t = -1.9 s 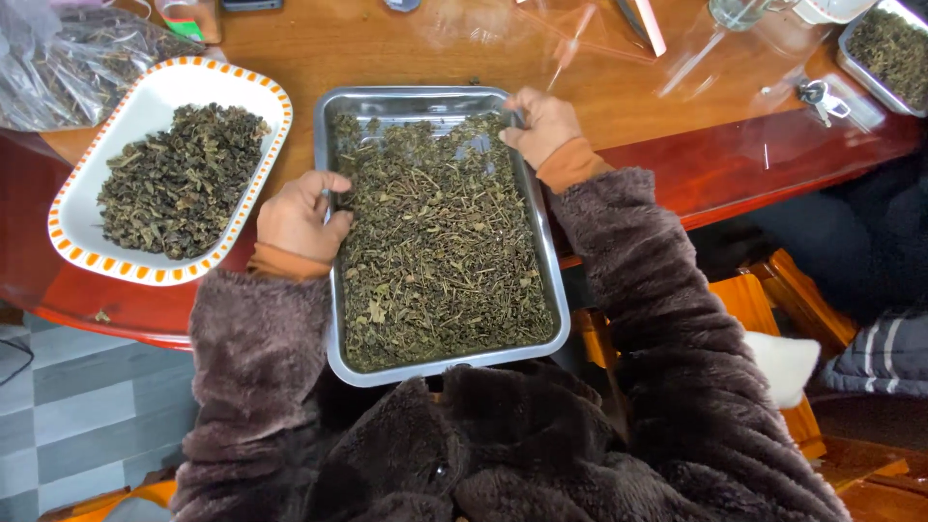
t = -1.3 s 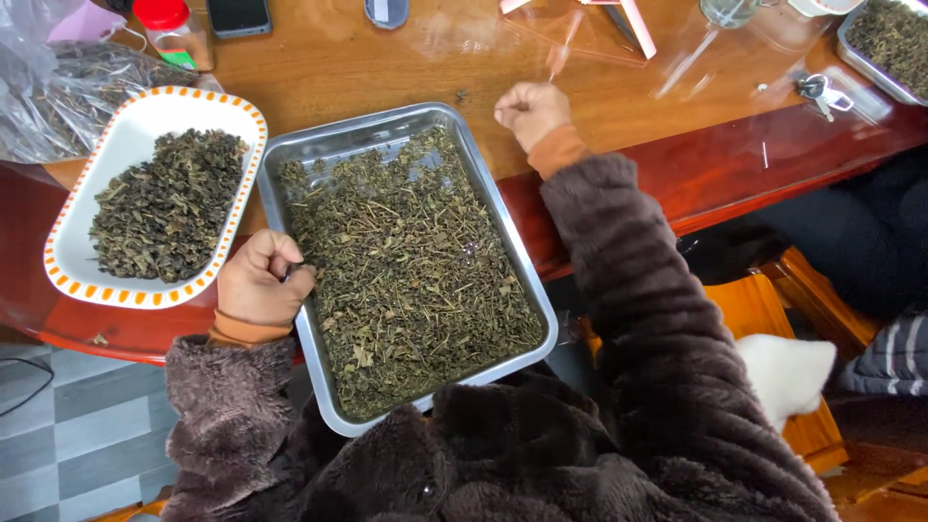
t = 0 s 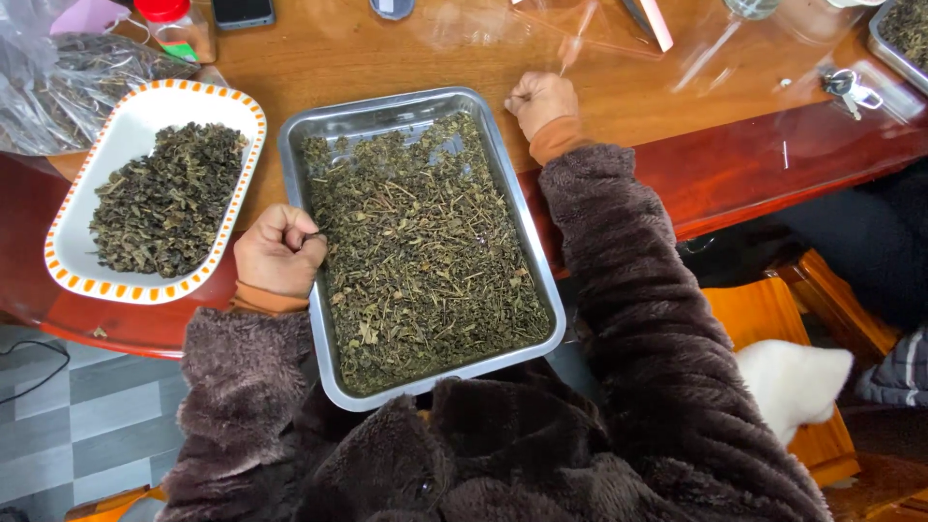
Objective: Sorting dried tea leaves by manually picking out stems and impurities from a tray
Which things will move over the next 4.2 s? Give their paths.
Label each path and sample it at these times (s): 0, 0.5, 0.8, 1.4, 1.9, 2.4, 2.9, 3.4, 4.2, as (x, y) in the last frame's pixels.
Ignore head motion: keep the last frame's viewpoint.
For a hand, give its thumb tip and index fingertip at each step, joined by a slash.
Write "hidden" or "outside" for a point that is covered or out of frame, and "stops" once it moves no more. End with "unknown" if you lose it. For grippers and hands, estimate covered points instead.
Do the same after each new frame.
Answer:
left hand: (318, 236)/(315, 234) (321, 236)/(318, 236) (330, 222)/(330, 215) (331, 211)/(327, 210) (206, 181)/(194, 167) (392, 189)/(393, 178) (391, 206)/(395, 183) (380, 174)/(382, 160) (379, 174)/(381, 163)
right hand: (509, 101)/(513, 105) (541, 74)/(548, 90) (503, 78)/(505, 85) (146, 141)/(164, 65) (462, 74)/(442, 83) (480, 145)/(477, 144) (472, 187)/(451, 197) (450, 243)/(448, 236) (450, 210)/(462, 208)

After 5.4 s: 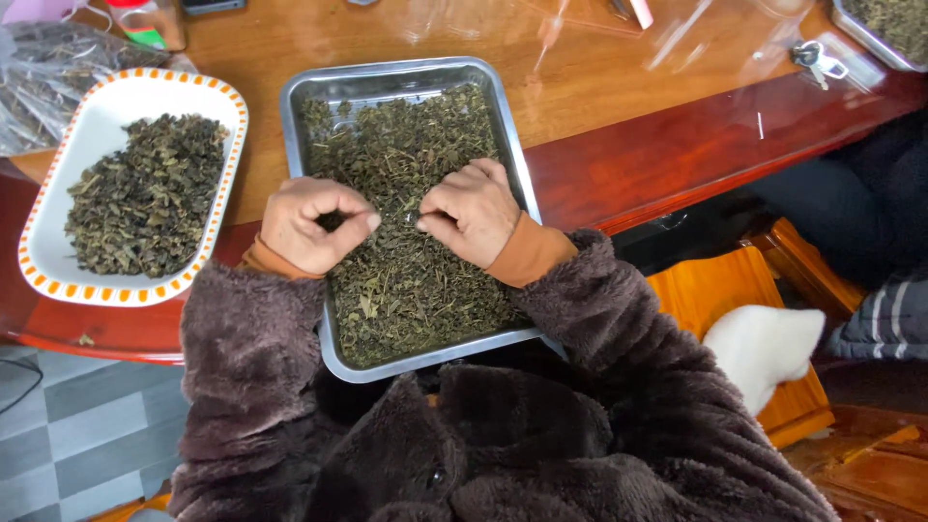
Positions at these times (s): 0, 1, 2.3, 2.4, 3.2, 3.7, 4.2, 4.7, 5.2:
left hand: (379, 213)/(379, 219) (376, 232)/(385, 223) (328, 193)/(335, 177) (328, 192)/(336, 174) (340, 197)/(342, 178) stops
right hand: (420, 224)/(425, 214) (437, 188)/(420, 178) (450, 250)/(456, 249) (449, 246)/(458, 249) (460, 213)/(456, 219) (454, 222)/(449, 213) (457, 215)/(462, 221) (486, 176)/(469, 199) (491, 197)/(499, 209)

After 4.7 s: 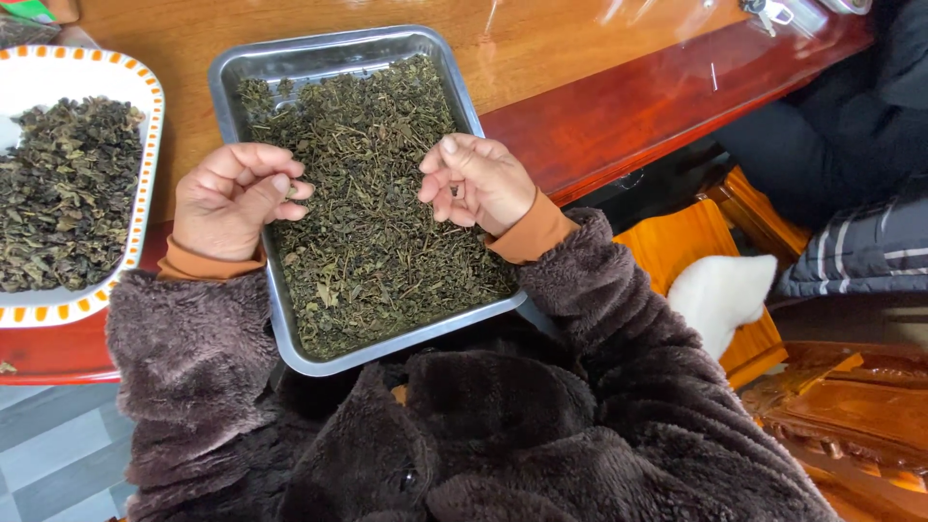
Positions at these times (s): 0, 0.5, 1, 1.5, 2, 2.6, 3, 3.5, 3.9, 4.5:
left hand: (290, 183)/(287, 159) (290, 182)/(288, 159) (286, 178)/(288, 158) (285, 180)/(289, 159) (274, 175)/(285, 152) (368, 179)/(366, 161) (358, 196)/(356, 179) (357, 203)/(359, 187) (352, 188)/(353, 180) (345, 172)/(348, 161)
right hand: (443, 143)/(427, 170) (450, 166)/(460, 179) (436, 203)/(431, 194) (407, 206)/(400, 197) (404, 192)/(409, 196) (408, 168)/(419, 177) (409, 173)/(431, 182) (407, 180)/(427, 186) (405, 176)/(422, 182) (420, 150)/(426, 171)

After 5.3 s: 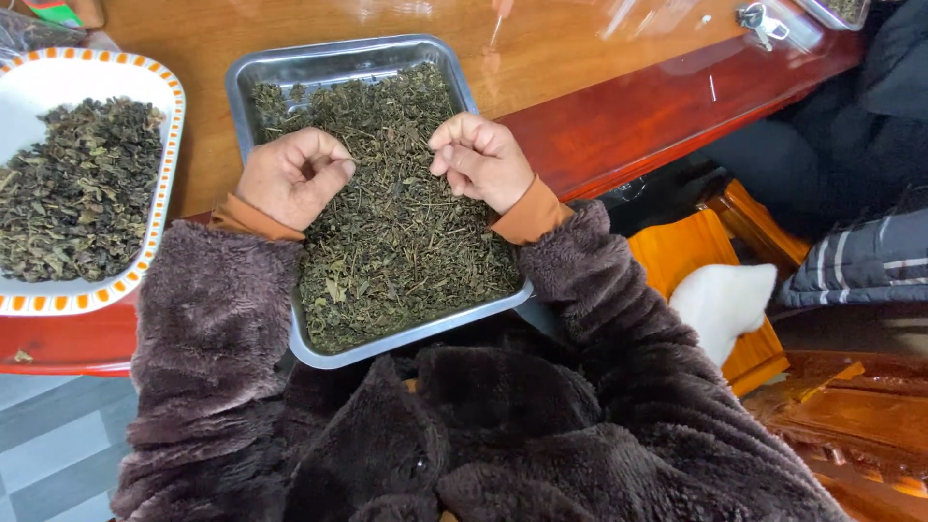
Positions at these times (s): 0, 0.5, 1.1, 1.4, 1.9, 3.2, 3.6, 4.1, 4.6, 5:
left hand: (347, 161)/(346, 166) (335, 157)/(337, 157) (329, 156)/(344, 145) (320, 150)/(340, 141) (323, 150)/(339, 140) (326, 151)/(338, 145) stops
right hand: (442, 149)/(434, 146) (409, 179)/(403, 176) (435, 127)/(434, 129) (404, 166)/(395, 172) (428, 139)/(420, 140) (461, 184)/(473, 210) (455, 207)/(470, 205) (424, 210)/(424, 203) (421, 196)/(435, 200) (422, 198)/(435, 203)

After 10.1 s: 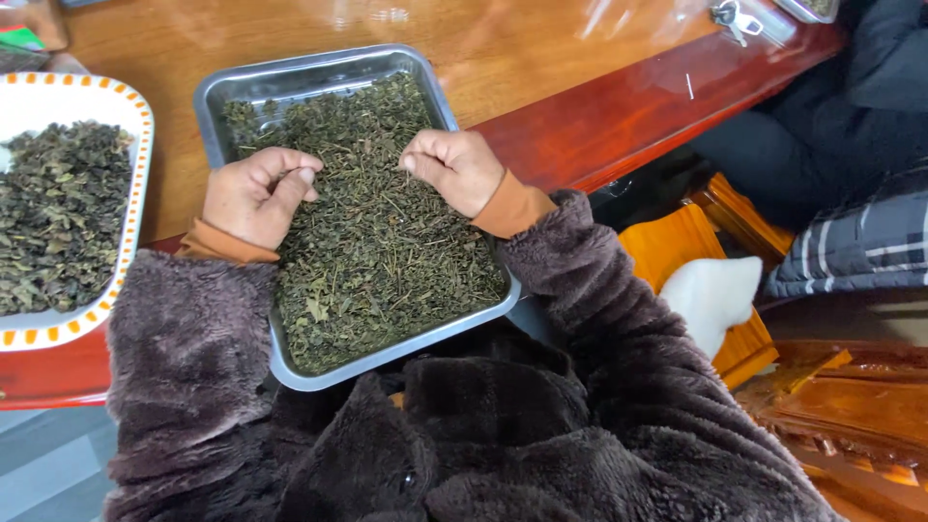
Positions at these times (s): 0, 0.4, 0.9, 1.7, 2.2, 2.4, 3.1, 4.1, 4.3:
right hand: (403, 160)/(404, 170) (394, 190)/(394, 187) (388, 199)/(389, 206) (425, 199)/(428, 194) (427, 209)/(437, 204) (420, 206)/(436, 207) (408, 186)/(412, 188) (358, 233)/(378, 226) (329, 194)/(349, 195)

